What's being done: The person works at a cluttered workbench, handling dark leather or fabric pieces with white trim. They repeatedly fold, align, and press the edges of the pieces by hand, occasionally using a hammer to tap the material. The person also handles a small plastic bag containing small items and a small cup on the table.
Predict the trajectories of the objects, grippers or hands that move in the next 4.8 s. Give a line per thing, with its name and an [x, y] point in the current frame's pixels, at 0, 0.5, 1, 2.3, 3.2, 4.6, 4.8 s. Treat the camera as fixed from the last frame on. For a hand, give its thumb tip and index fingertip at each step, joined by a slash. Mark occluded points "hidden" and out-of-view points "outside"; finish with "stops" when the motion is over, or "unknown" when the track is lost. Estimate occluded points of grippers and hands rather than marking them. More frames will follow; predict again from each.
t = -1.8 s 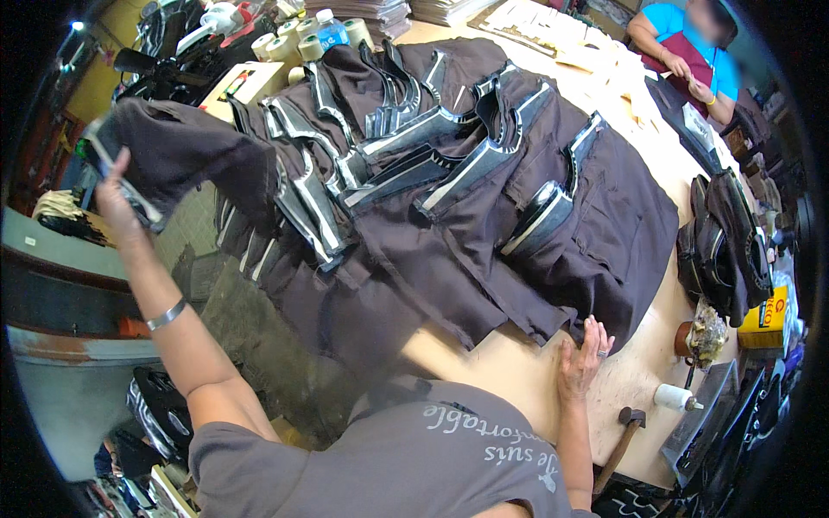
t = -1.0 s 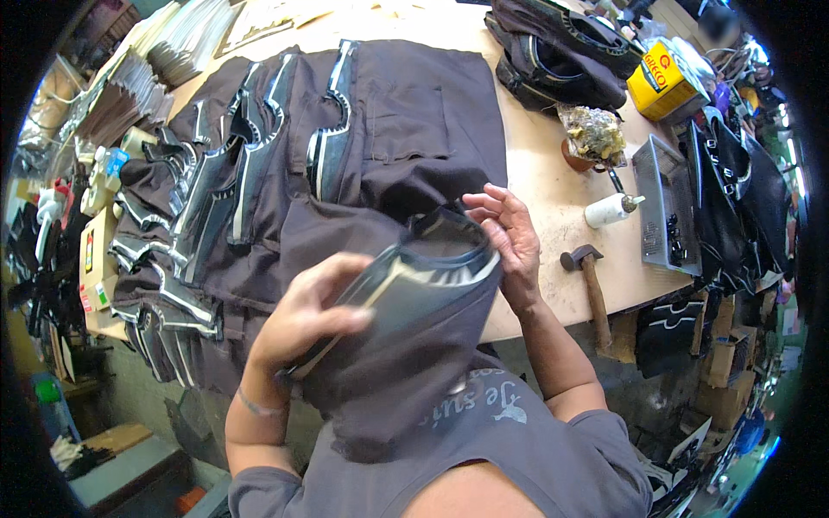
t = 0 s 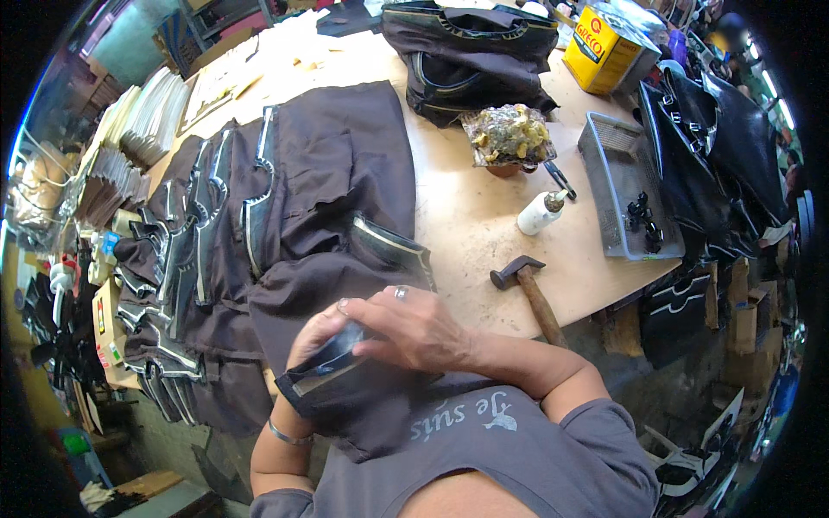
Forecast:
left hand: [332, 314]/[354, 306] [315, 332]/[303, 304] [381, 227]/[364, 185] [330, 191]/[362, 195] [311, 201]/[342, 194] [277, 217]/[319, 227] [308, 211]/[333, 200]
right hand: [359, 345]/[348, 299] [373, 267]/[371, 227] [453, 190]/[348, 191] [341, 243]/[342, 176] [352, 247]/[317, 183] [312, 302]/[300, 227] [319, 286]/[311, 204]

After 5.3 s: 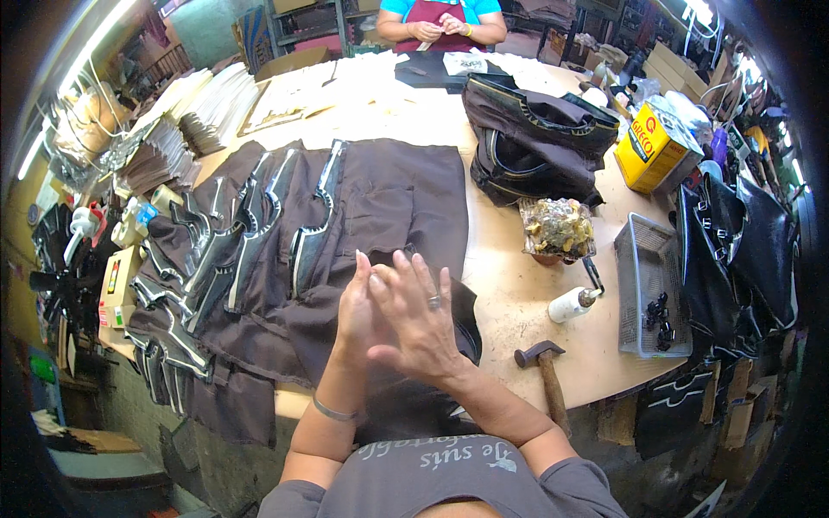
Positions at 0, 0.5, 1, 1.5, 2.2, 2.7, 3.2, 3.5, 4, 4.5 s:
left hand: [360, 257]/[401, 278] [393, 271]/[417, 254] [373, 268]/[393, 266] [367, 265]/[390, 267] [363, 270]/[372, 289] [415, 294]/[419, 293] [415, 292]/[424, 305] [371, 274]/[387, 299] [350, 264]/[373, 287] [358, 284]/[381, 313]
right hand: [363, 355]/[373, 278] [411, 342]/[397, 253] [373, 338]/[380, 269] [456, 291]/[375, 269] [411, 332]/[373, 287] [430, 290]/[398, 261] [428, 287]/[394, 265] [384, 329]/[388, 267] [618, 351]/[356, 327] [537, 275]/[295, 301]

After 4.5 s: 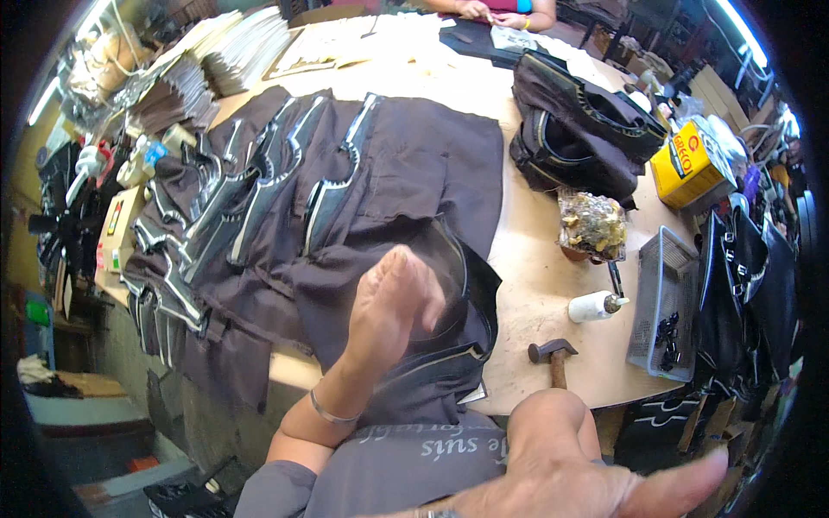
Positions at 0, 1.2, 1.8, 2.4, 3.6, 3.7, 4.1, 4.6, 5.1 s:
left hand: [395, 253]/[415, 290] [376, 243]/[377, 243] [397, 283]/[406, 283] [477, 340]/[492, 313] [392, 260]/[418, 252] [378, 258]/[403, 260] [353, 250]/[367, 280] [460, 295]/[467, 279] [487, 303]/[489, 291]
right hand: [640, 294]/[336, 280] [399, 311]/[381, 249] [542, 241]/[456, 214] [583, 255]/[515, 201] [386, 341]/[403, 251] [380, 351]/[392, 261] [444, 302]/[467, 260] [477, 288]/[501, 237] [447, 315]/[512, 233]

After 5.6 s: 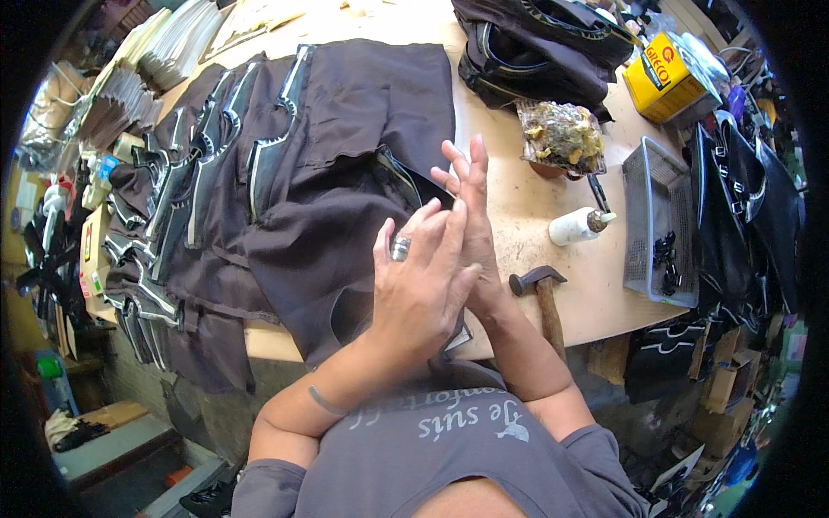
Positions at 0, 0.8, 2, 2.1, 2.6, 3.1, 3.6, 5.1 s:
dark fabric bag lining with black leather trim: [343, 272] [343, 272] [343, 272] [343, 272] [359, 299] [350, 308] [353, 290] [342, 288]
left hand: [477, 275]/[461, 210] [436, 244]/[427, 244] [532, 107]/[520, 118] [472, 122]/[456, 129] [356, 371]/[359, 358] [370, 331]/[374, 309] [379, 318]/[385, 304] [382, 325]/[383, 315]
right hand: [429, 208]/[476, 137] [407, 251]/[459, 151] [513, 259]/[516, 220] [513, 271]/[505, 233] [402, 339]/[360, 319] [412, 311]/[378, 283] [414, 305]/[389, 253] [403, 326]/[408, 258]

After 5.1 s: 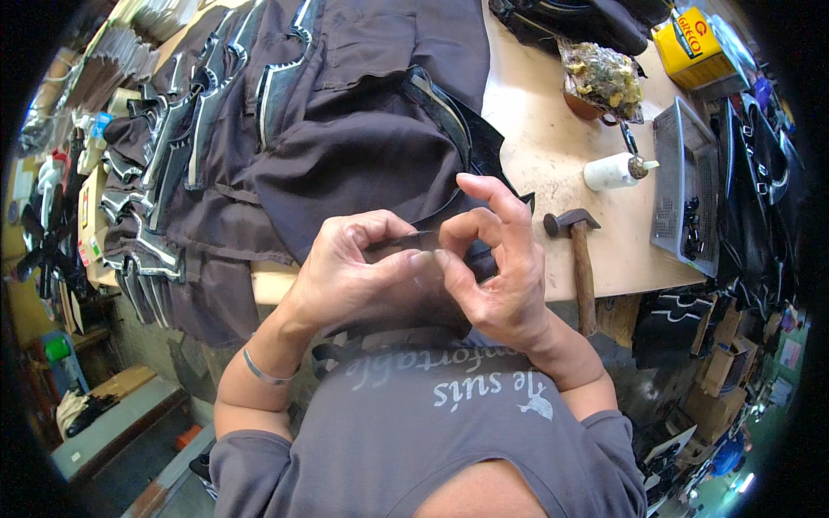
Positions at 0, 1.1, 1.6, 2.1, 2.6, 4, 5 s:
left hand: [421, 257]/[420, 246] [422, 262]/[408, 273] [426, 291]/[409, 292] [427, 298]/[398, 293] [426, 311]/[404, 294] [404, 261]/[408, 261] [422, 312]/[411, 284]
right hand: [446, 258]/[461, 175] [442, 246]/[441, 173] [439, 257]/[437, 183] [443, 257]/[436, 195] [442, 262]/[436, 204] [443, 271]/[436, 171] [445, 277]/[421, 204]

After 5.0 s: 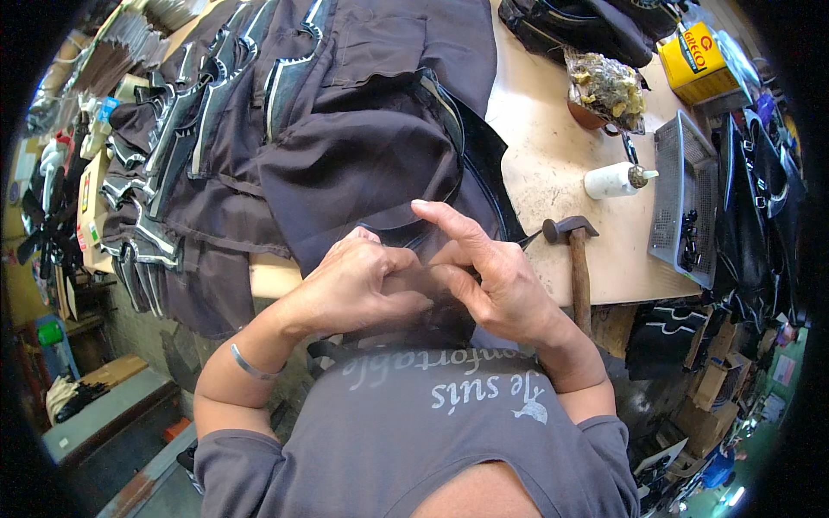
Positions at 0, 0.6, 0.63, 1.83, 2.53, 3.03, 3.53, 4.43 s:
dark fabric bag lining with black leather trim: [382, 214] [386, 208] [386, 208] [384, 218] [386, 228] [384, 232] stops
left hand: [420, 310]/[410, 282] [418, 299]/[418, 270] [418, 297]/[419, 266] [410, 296]/[418, 276] [404, 324]/[405, 316] [400, 322]/[406, 312] [390, 325]/[391, 312] [395, 334]/[395, 318]
right hand: [445, 275]/[425, 201] [453, 284]/[434, 201] [454, 285]/[433, 204] [464, 280]/[442, 244] [434, 310]/[416, 274] [425, 314]/[401, 268] [428, 320]/[391, 259] [429, 327]/[398, 263]

